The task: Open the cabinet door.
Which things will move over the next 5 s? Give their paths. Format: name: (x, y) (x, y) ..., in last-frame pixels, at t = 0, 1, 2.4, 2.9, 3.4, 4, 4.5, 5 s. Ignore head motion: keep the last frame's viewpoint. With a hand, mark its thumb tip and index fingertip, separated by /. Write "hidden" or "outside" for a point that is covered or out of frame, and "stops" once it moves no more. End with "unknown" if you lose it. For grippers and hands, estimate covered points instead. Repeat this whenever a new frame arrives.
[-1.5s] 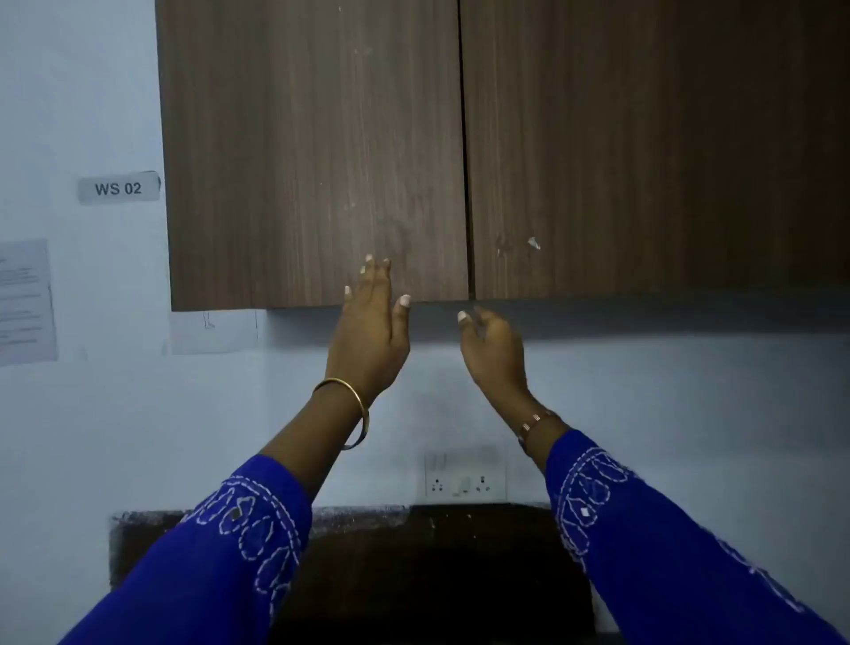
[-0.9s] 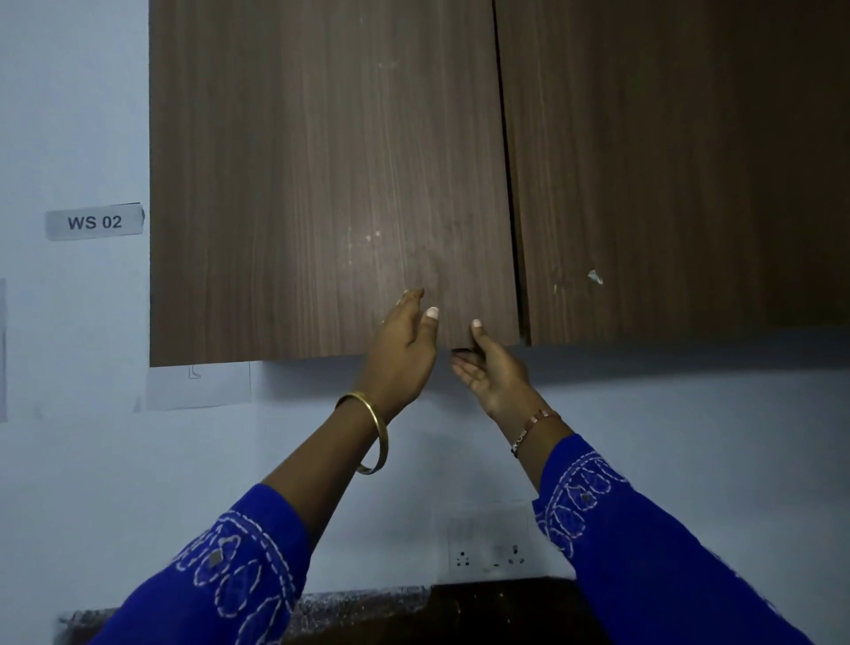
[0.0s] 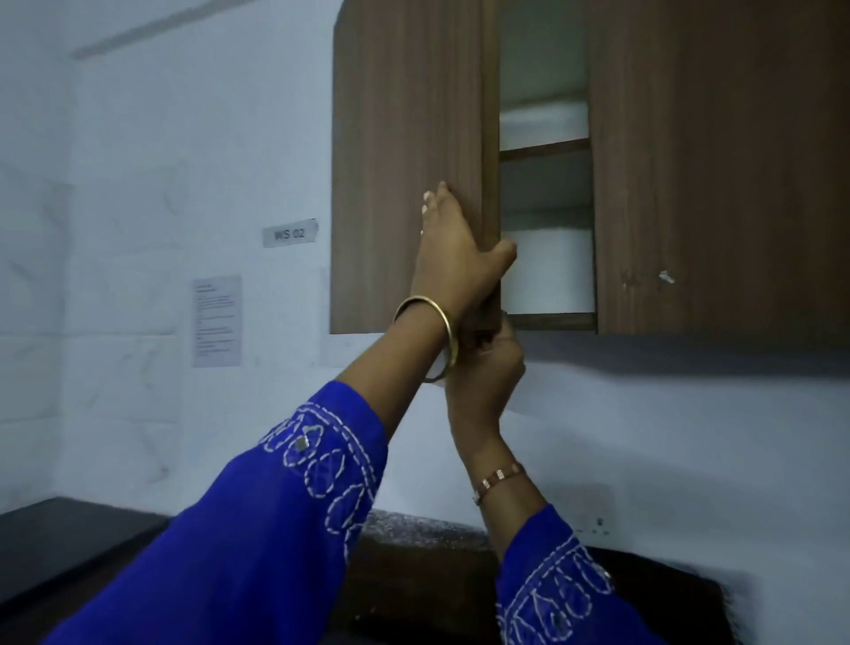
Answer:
wooden cabinet door with white inner face: (412, 160) (140, 160) (301, 222) (301, 222) hidden hidden hidden hidden
wooden cabinet door with white inner face: (721, 166) (721, 166) (721, 166) (721, 166) (728, 178) outside outside outside
left hand: (518, 240)/(446, 186) (26, 256)/(50, 224) (557, 326)/(545, 275) (588, 309)/(577, 277) (623, 273)/(614, 253) (847, 169)/(818, 127) outside unknown
right hand: (456, 317)/(465, 312) (67, 344)/(94, 282) (598, 368)/(619, 312) (628, 337)/(647, 263) (643, 329)/(653, 266) (803, 313)/outside outside unknown

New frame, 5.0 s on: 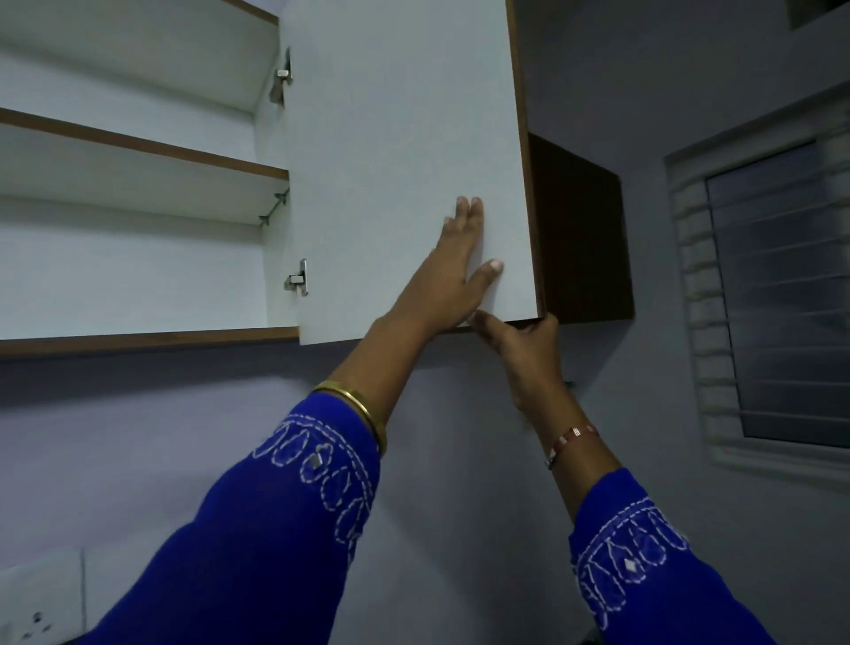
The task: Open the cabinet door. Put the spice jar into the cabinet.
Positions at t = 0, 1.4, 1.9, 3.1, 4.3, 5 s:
left hand: (498, 256)/(474, 196) outside unknown
right hand: (465, 314)/(489, 289) outside/(10, 611) outside unknown

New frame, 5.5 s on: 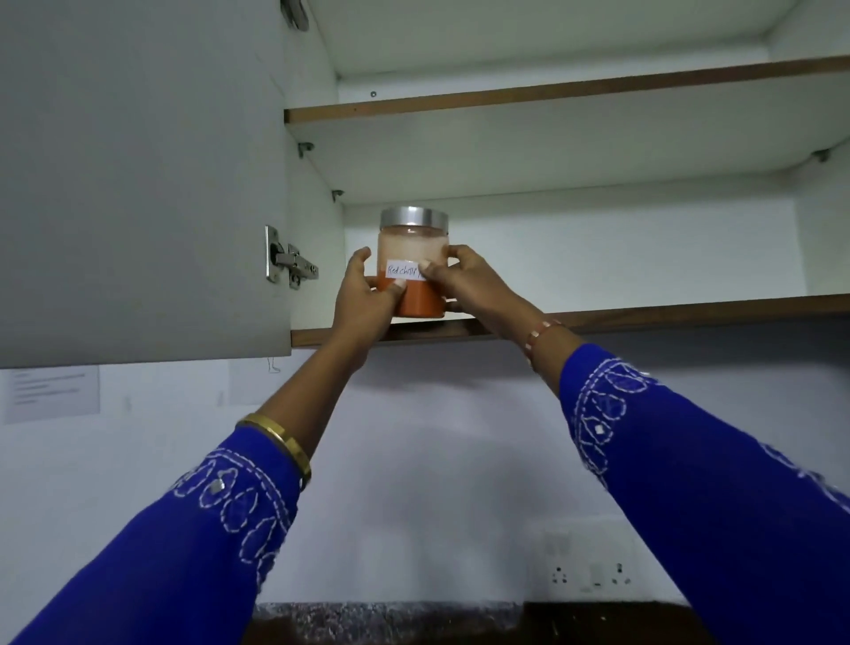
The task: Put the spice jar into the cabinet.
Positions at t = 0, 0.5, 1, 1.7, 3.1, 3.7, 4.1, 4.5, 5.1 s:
steel-lidded jar of red chilli powder: (413, 263) (381, 287) (367, 292) stops
grey-lidded black pepper jar: hidden hidden hidden hidden outside outside outside outside (474, 279)
left hand: (400, 274)/(368, 241) (369, 311)/(355, 288) (360, 308)/(356, 306) (386, 390)/(400, 373) outside outside outside outside (435, 273)/(431, 273)
right hand: (417, 261)/(432, 251) (393, 302)/(406, 293) (391, 311)/(394, 308) (425, 378)/(419, 364) outside outside outside outside (478, 312)/(511, 241)

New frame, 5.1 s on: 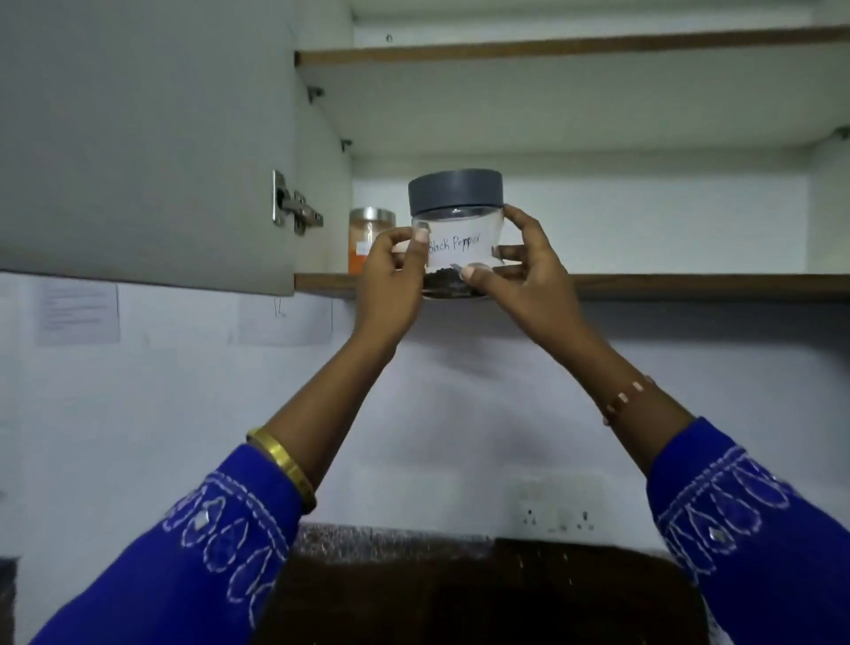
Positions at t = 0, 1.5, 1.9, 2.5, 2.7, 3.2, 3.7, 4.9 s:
grey-lidded black pepper jar: (458, 234) (436, 247) stops
left hand: (424, 227)/(423, 227) (409, 260)/(405, 256) (427, 286)/(431, 283) outside/(560, 614) outside outside outside outside
right hand: (460, 265)/(498, 201) (461, 257)/(459, 264) (484, 284)/(481, 276) outside/(669, 602) outside outside outside outside

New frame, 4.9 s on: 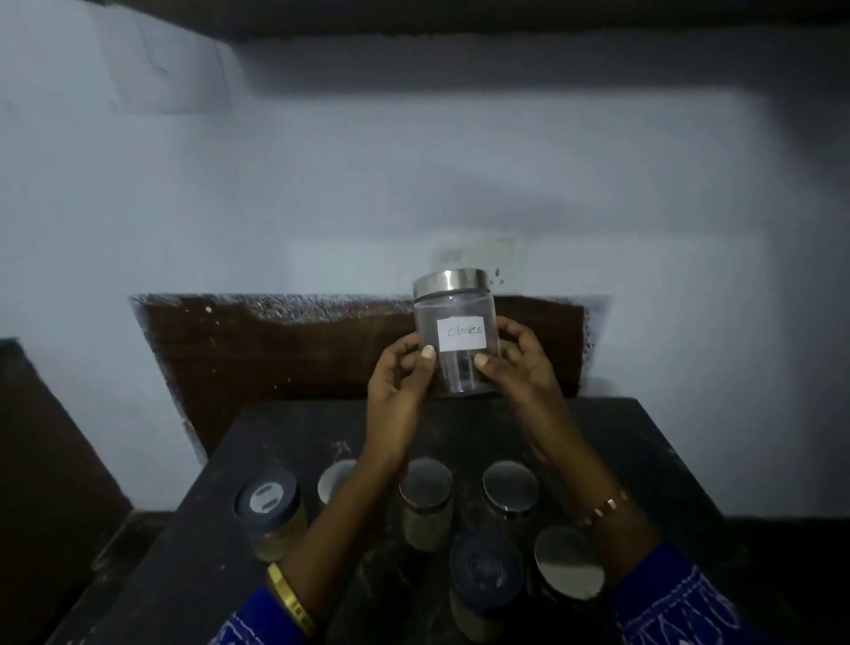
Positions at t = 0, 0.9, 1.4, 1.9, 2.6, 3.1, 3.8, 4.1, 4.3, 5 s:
steel-lidded cloves jar: (457, 332) outside outside outside stops
grey-lidded garam masala jar: (485, 585) (485, 585) (485, 585) (485, 585) (485, 585) (485, 585) (485, 595) (480, 588) (475, 590) (556, 554)
left hand: (428, 354)/(428, 336) outside outside outside outside (447, 268)/(462, 259) (442, 566)/(453, 550) (439, 586)/(454, 575) (425, 577)/(441, 565) (507, 559)/(538, 556)
right hand: (472, 359)/(486, 316) outside outside outside (443, 30)/outside (519, 280)/(528, 248) (494, 616)/(494, 546) (463, 618)/(483, 523) (460, 615)/(479, 526) (612, 540)/(596, 503)

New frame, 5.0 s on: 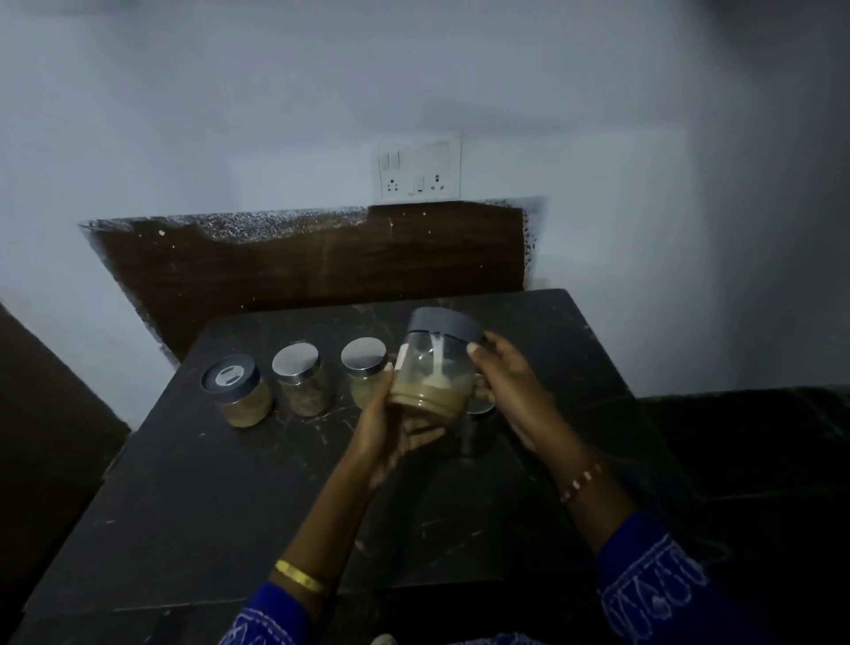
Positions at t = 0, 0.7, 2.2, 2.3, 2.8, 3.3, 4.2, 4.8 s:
grey-lidded garam masala jar: (436, 364) (467, 328) outside outside outside outside hidden hidden
left hand: (395, 367)/(429, 374) (424, 342)/(428, 322) outside outside outside outside (459, 340)/(460, 333) (451, 383)/(460, 383)
right hand: (469, 344)/(468, 328) (480, 321)/(483, 309) outside outside outside outside (483, 351)/(496, 332) (459, 417)/(481, 366)

